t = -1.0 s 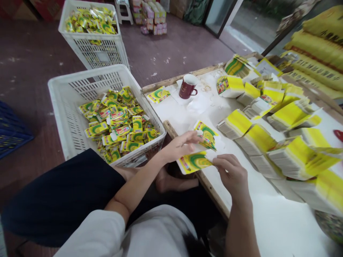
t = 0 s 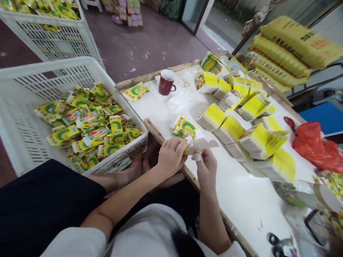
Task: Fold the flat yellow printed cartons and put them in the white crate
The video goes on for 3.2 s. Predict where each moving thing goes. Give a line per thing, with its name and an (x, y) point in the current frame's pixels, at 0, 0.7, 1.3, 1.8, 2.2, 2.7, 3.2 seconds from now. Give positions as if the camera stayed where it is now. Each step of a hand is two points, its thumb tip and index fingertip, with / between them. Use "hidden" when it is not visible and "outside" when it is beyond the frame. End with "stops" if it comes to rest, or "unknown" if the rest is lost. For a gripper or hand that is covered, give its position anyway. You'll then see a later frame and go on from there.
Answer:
yellow and green printed carton: (194, 146) (194, 150) (193, 153) (185, 149) (185, 150) (182, 150) (181, 141)
left hand: (186, 150)/(189, 142) (187, 152)/(190, 143) (187, 164)/(191, 148) (181, 158)/(185, 140) (182, 159)/(184, 143) (182, 159)/(183, 142) (180, 152)/(178, 134)
right hand: (195, 150)/(195, 154) (195, 152)/(192, 153) (191, 149)/(187, 144) (190, 153)/(193, 139) (191, 156)/(186, 149) (188, 156)/(182, 149) (186, 152)/(195, 134)

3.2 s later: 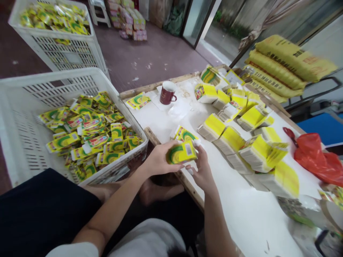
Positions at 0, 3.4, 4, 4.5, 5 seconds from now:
left hand: (181, 164)/(178, 145) (170, 210)/(168, 199) (172, 212)/(163, 196) (147, 188)/(141, 173) (141, 175)/(141, 168)
right hand: (186, 164)/(195, 146) (200, 147)/(200, 145) (202, 154)/(198, 158) (199, 155)/(193, 155) (198, 157)/(194, 156)

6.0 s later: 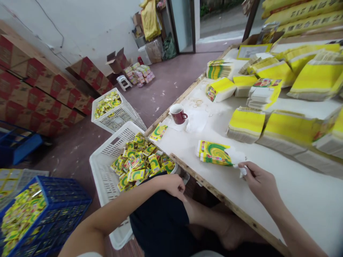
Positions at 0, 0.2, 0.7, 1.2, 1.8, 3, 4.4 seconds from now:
left hand: (186, 205)/(180, 197) (186, 207)/(183, 200) (187, 208)/(186, 201) (186, 207)/(184, 197) (188, 209)/(184, 202) (186, 208)/(187, 197) (192, 212)/(190, 197)

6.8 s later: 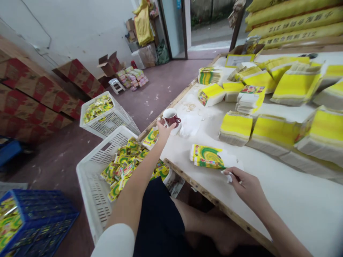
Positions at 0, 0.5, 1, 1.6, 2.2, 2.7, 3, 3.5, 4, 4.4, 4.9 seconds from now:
dark red mug: (170, 119) (171, 118) (171, 112) (189, 104) (201, 96) (217, 81) (222, 78) (229, 77) (240, 79) (252, 81) (255, 81)
left hand: (175, 123)/(162, 118) (177, 121)/(169, 115) (177, 114)/(171, 110) (196, 113)/(192, 102) (211, 105)/(202, 87) (186, 113)/(180, 109) (174, 137)/(170, 136) (174, 138)/(173, 137) (176, 141)/(173, 140) (177, 144)/(175, 141) (178, 146)/(175, 144)
right hand: (230, 174)/(224, 175) (230, 174)/(222, 175) (229, 172)/(223, 174) (213, 115)/(196, 120) (215, 99)/(198, 92) (232, 88)/(211, 84) (238, 85)/(216, 82) (239, 85)/(222, 79) (250, 88)/(235, 79) (259, 90)/(247, 79) (265, 90)/(255, 78)

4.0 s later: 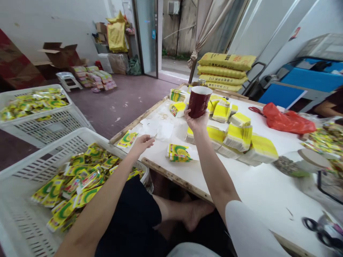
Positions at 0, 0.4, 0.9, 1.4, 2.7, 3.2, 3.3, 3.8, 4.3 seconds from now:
dark red mug: (199, 101) (204, 104) (205, 104) (206, 105) (201, 110) (197, 114) stops
left hand: (158, 139)/(153, 140) (159, 141)/(154, 141) (160, 143)/(155, 144) (160, 145)/(155, 145) (165, 143)/(161, 142) (184, 135)/(183, 101) (185, 132)/(184, 95) (196, 126)/(194, 92) (201, 125)/(203, 89)
right hand: (203, 107)/(196, 100) (207, 109)/(202, 102) (209, 109)/(205, 102) (209, 110)/(205, 102) (205, 115)/(199, 109) (201, 118)/(194, 113) stops

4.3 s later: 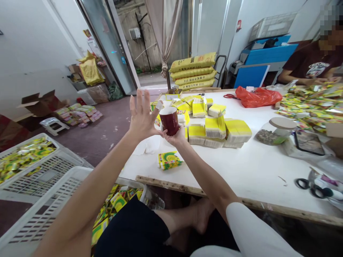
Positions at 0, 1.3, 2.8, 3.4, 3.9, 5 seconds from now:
dark red mug: (169, 121) (167, 124) (169, 129) (169, 129) (167, 129) (171, 129)
left hand: (171, 131)/(161, 101) (171, 130)/(162, 104) (168, 138)/(163, 108) (170, 138)/(157, 107) (168, 135)/(161, 116) (174, 138)/(167, 118)
right hand: (175, 123)/(167, 120) (171, 127)/(165, 124) (173, 130)/(165, 129) (174, 131)/(167, 130) (175, 130)/(165, 128) (177, 129)/(169, 127)

